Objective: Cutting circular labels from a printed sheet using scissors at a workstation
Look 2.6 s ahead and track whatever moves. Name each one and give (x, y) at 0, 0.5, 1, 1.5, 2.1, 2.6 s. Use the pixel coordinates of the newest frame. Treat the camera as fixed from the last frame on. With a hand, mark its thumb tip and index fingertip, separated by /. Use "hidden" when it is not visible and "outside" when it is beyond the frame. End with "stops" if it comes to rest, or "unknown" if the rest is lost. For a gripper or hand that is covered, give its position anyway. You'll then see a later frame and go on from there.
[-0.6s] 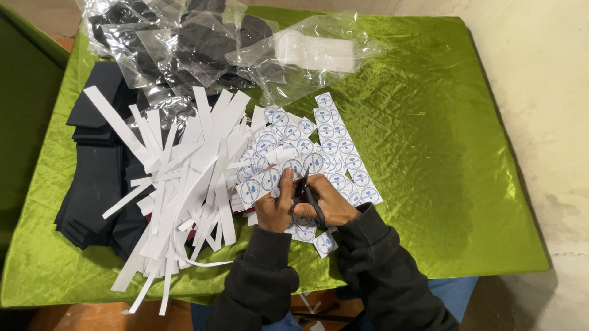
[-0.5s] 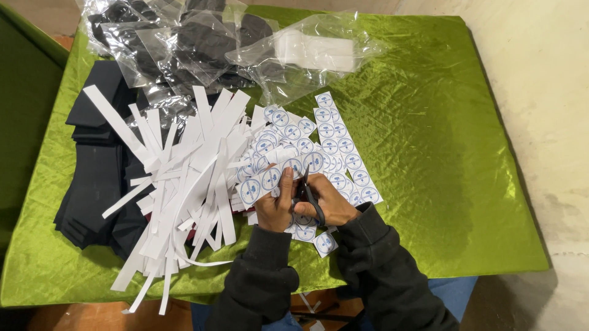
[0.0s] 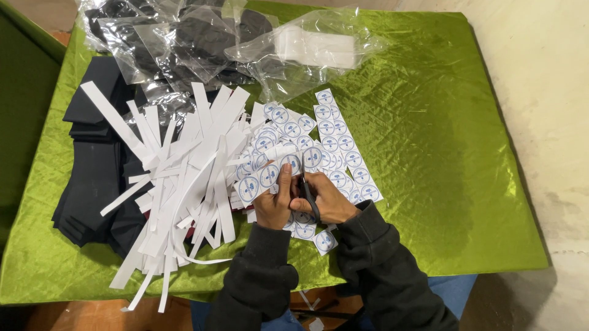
black-handled scissors: (306, 188) (304, 185) (305, 184) (308, 182) (316, 179) (309, 189)
strip of printed circular labels: (270, 176) (267, 174) (267, 175) (267, 173) (271, 159) (294, 164)
left hand: (293, 166)/(287, 157) (290, 165)/(284, 157) (285, 159)/(286, 157) (288, 161)/(284, 159) (267, 161)/(280, 174) (289, 167)/(291, 176)
right hand: (285, 203)/(292, 197) (284, 206)/(295, 201) (284, 207)/(297, 203) (285, 197)/(294, 195) (292, 190)/(293, 186) (297, 208)/(295, 200)

